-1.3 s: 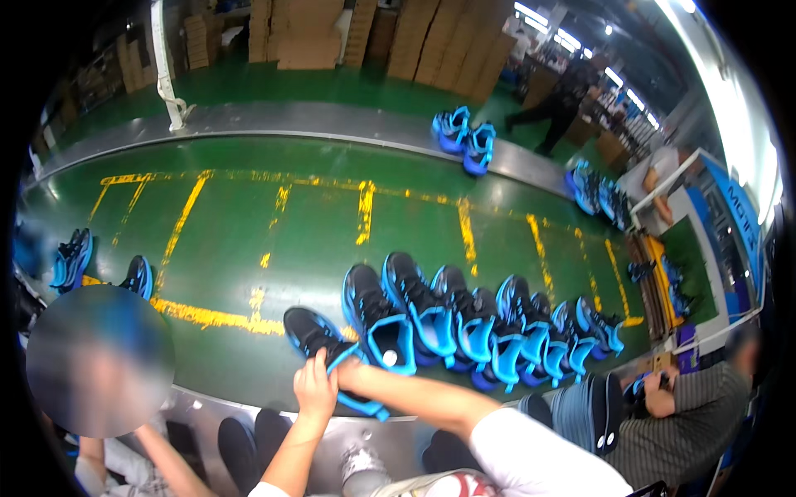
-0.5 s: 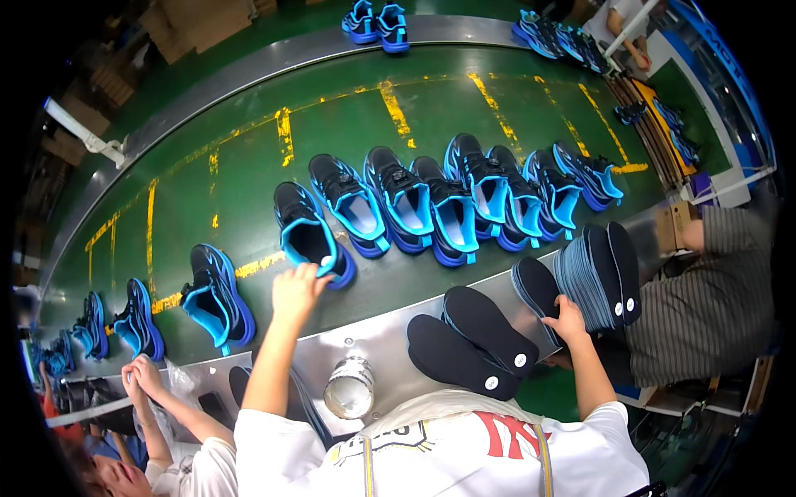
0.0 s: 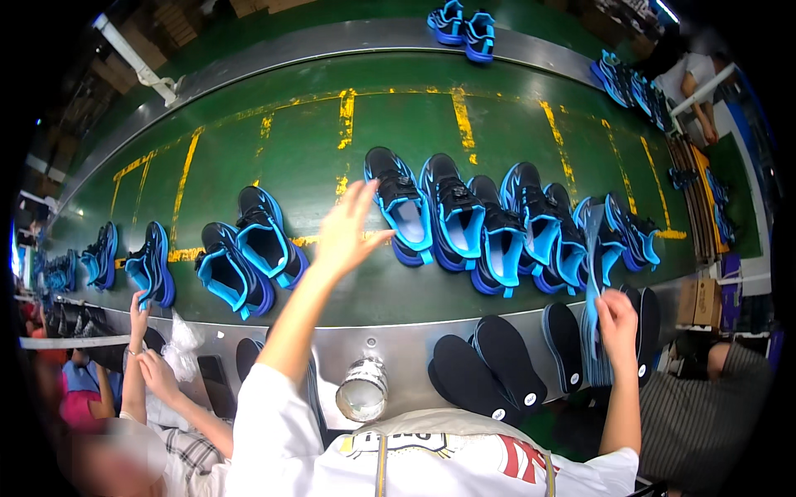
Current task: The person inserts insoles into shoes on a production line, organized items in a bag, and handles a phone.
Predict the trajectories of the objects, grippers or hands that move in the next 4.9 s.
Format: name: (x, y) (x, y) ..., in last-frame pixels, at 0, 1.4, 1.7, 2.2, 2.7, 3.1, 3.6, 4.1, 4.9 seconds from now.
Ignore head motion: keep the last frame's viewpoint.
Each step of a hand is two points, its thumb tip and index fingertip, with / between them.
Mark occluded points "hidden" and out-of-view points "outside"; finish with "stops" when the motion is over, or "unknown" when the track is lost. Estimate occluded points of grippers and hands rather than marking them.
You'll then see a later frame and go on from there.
black and blue sneaker: (398, 205) (388, 237) (387, 238) (388, 241) (388, 244) (390, 245) stops
black and blue sneaker: (450, 211) (450, 211) (450, 211) (450, 211) (450, 211) (450, 211) (450, 211) (450, 213) (498, 232)
black and blue sneaker: (495, 234) (495, 234) (495, 234) (495, 234) (495, 234) (495, 234) (492, 230) (543, 219) (547, 224)
black and blue sneaker: (529, 214) (529, 214) (529, 214) (529, 214) (529, 214) (529, 214) (529, 214) (565, 182) (560, 188)
black insole with blue underside: (595, 273) (392, 246) (393, 247) (396, 250) (402, 257) (398, 257) (408, 256) (408, 256) hidden
left hand: (391, 233)/(373, 182) (378, 209)/(381, 215) (376, 212)/(378, 217) (373, 216)/(359, 201) (387, 240)/(373, 222) (371, 237)/(363, 231) (423, 195)/(414, 194) (442, 167)/(429, 189) (479, 205)/(463, 204)
right hand: (599, 302)/(602, 300) (406, 261)/(407, 256) (403, 262)/(406, 260) (424, 276)/(420, 268) (425, 290)/(426, 283) (431, 316)/(427, 297) (488, 281)/(507, 277) (580, 258)/(587, 244) (578, 289)/(589, 266)

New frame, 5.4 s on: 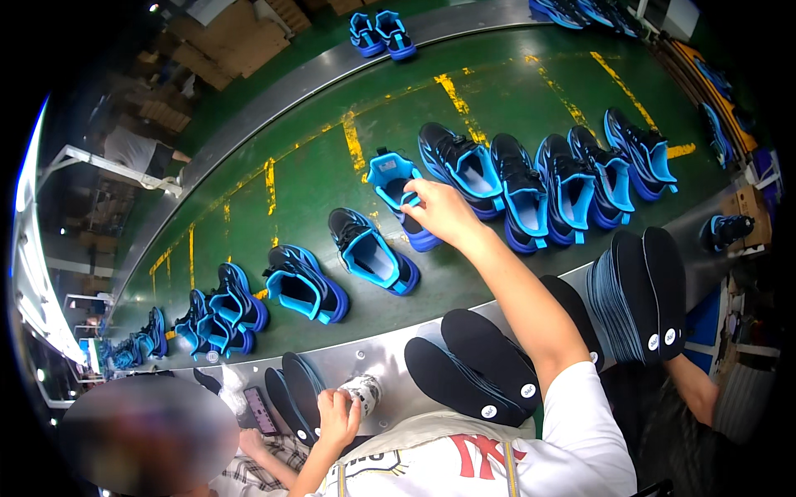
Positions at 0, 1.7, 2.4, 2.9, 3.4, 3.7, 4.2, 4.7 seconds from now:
black and blue sneaker: (404, 199) (430, 211) stops
black and blue sneaker: (520, 193) (520, 160) (520, 171) stops
black insole with blue underside: hidden hidden hidden hidden (326, 410) (326, 410) (336, 410) (302, 376)
black insole with blue underside: hidden hidden hidden hidden (291, 402) (291, 402) (332, 390) (328, 400)
clear water bottle: (359, 396) (392, 399) stops
left hand: (358, 403)/(348, 397) (470, 160)/(463, 166) (423, 294)/(415, 241) (442, 253)/(438, 218) unknown
right hand: (405, 208)/(408, 192) (520, 166)/(536, 150) (605, 388)/(592, 374) (533, 449)/(524, 451) (364, 407)/(354, 395) (347, 408)/(348, 403) (358, 442)/(360, 425) (348, 387)/(361, 365)

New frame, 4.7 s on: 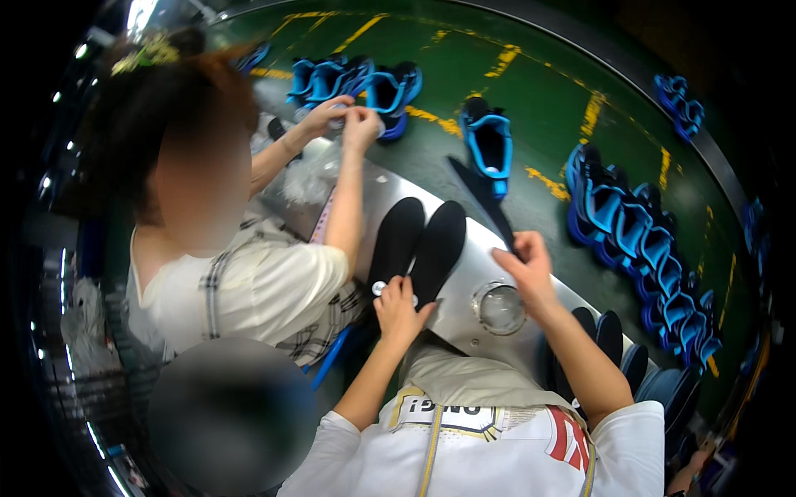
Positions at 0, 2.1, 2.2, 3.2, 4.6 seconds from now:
black and blue sneaker: (592, 196) (580, 206) (581, 207) (582, 200) (554, 168)
black and blue sneaker: (627, 212) (627, 212) (627, 212) (627, 212) (612, 224)
black insole with blue underside: (483, 201) (584, 211) (585, 212) (587, 205) (563, 174)
black insole with blue underside: (396, 242) (597, 146) (600, 147) (605, 151) (618, 233)
left hand: (432, 307)/(406, 279) (591, 179)/(582, 177) (591, 179)/(582, 177) (586, 176)/(574, 163) (620, 207)/(610, 196)
right hand: (494, 251)/(517, 246) (581, 228)/(580, 228) (580, 227)/(579, 227) (577, 234)/(580, 227) (612, 255)/(618, 249)

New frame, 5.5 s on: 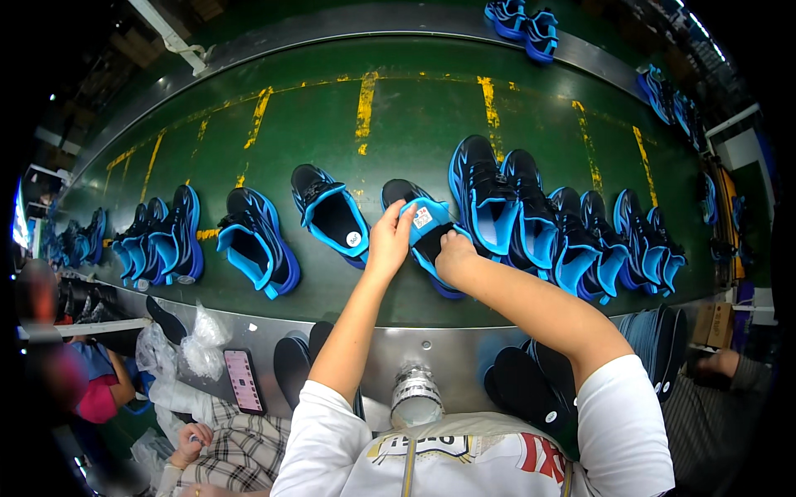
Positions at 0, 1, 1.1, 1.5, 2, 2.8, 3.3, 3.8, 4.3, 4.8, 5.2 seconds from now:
black and blue sneaker: (429, 236) (438, 252) (431, 247) stops
black and blue sneaker: (483, 196) (483, 196) (483, 196) (483, 196) (486, 201) (525, 242) (520, 241) (527, 244) (534, 249) stops
black and blue sneaker: (529, 211) (529, 211) (529, 211) (534, 217) (583, 225) stops
black insole with blue underside: (432, 246) (459, 276) (450, 266) (455, 255) (460, 260) (460, 260) (460, 260) (460, 260) (460, 260) (460, 260) hidden
black insole with blue underside: hidden hidden hidden (569, 364) (580, 356) (587, 282) (532, 243) (592, 363) (584, 361) hidden hidden
pile of black insoles: (529, 389) (529, 389) (529, 389) (529, 389) (529, 389) (529, 389) (529, 389) (546, 378) (565, 378) (555, 365) (540, 381)
clear water bottle: (417, 398) (417, 398) (417, 398) (417, 398) (417, 398) (417, 398) (417, 398) (417, 398) (417, 398) (443, 370) (410, 374)
left hand: (413, 208)/(405, 201) (430, 259)/(426, 257) (407, 248)/(405, 246) (409, 244)/(404, 243) (482, 198)/(482, 156) (538, 218)/(517, 204) (530, 214)/(514, 206) (523, 212)/(514, 187) (508, 256)/(499, 238) (505, 399)/(501, 384) (473, 390)/(466, 383)
right hand: (449, 268)/(452, 260) (473, 327)/(474, 314) (468, 322)/(470, 303) (530, 270)/(538, 254) (556, 368)/(566, 353) (600, 317)/(604, 313) (544, 265)/(545, 263) (587, 413)/(594, 402) (614, 371)/(623, 356) (578, 370)/(587, 351) (566, 336)/(574, 310)

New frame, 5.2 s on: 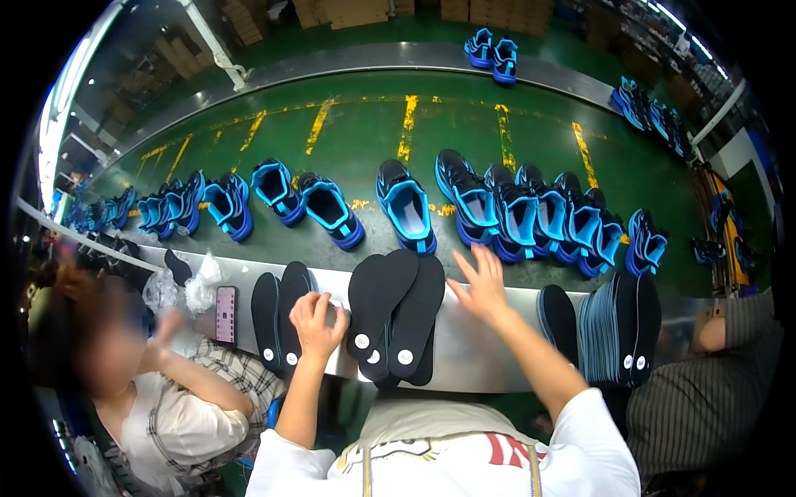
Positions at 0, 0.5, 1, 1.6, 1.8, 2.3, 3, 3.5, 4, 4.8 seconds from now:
black and blue sneaker: (405, 207) (448, 195) (529, 201) hidden hidden hidden hidden hidden hidden hidden
clear water bottle: (326, 321) (334, 313) (313, 341) stops
clear plastic bag: hidden hidden outside outside outside outside (357, 491) (369, 492) outside (357, 480)
left hand: (339, 308)/(328, 295) (337, 297)/(325, 289) (364, 319)/(341, 310) outside outside outside outside (390, 494)/outside outside (355, 488)/(354, 493)
right hand: (446, 288)/(449, 260) (458, 232)/(476, 213) (550, 223)/(557, 193) (412, 473)/(409, 464) (377, 488)/(376, 484) outside/(337, 493) (370, 483)/(371, 483) (374, 471)/(370, 469) (363, 480)/(347, 484) (359, 464)/(346, 467)

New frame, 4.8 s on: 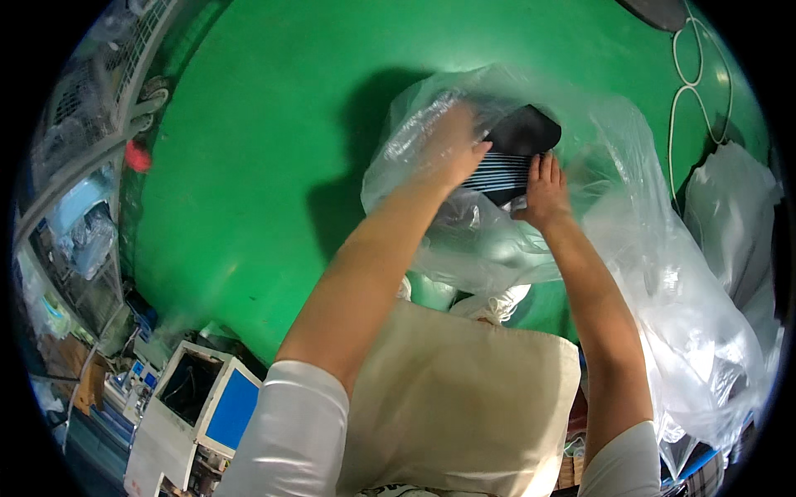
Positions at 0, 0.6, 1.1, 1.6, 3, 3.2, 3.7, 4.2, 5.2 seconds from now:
clear plastic bag: (498, 180) (470, 173) (436, 223) (440, 229) hidden hidden hidden outside outside
stack of black and blue insoles: hidden (433, 175) (405, 206) (418, 188) outside outside hidden outside outside
stack of black and blue insoles: (507, 159) (506, 174) (475, 226) (459, 234) outside hidden outside outside outside
left hand: (483, 143)/(468, 109) (466, 167)/(447, 127) (426, 193)/(430, 191) (387, 192)/(400, 188) outside unknown
right hand: (514, 212)/(532, 160) (513, 206)/(508, 163) (480, 231)/(475, 206) (474, 233)/(473, 216) unknown

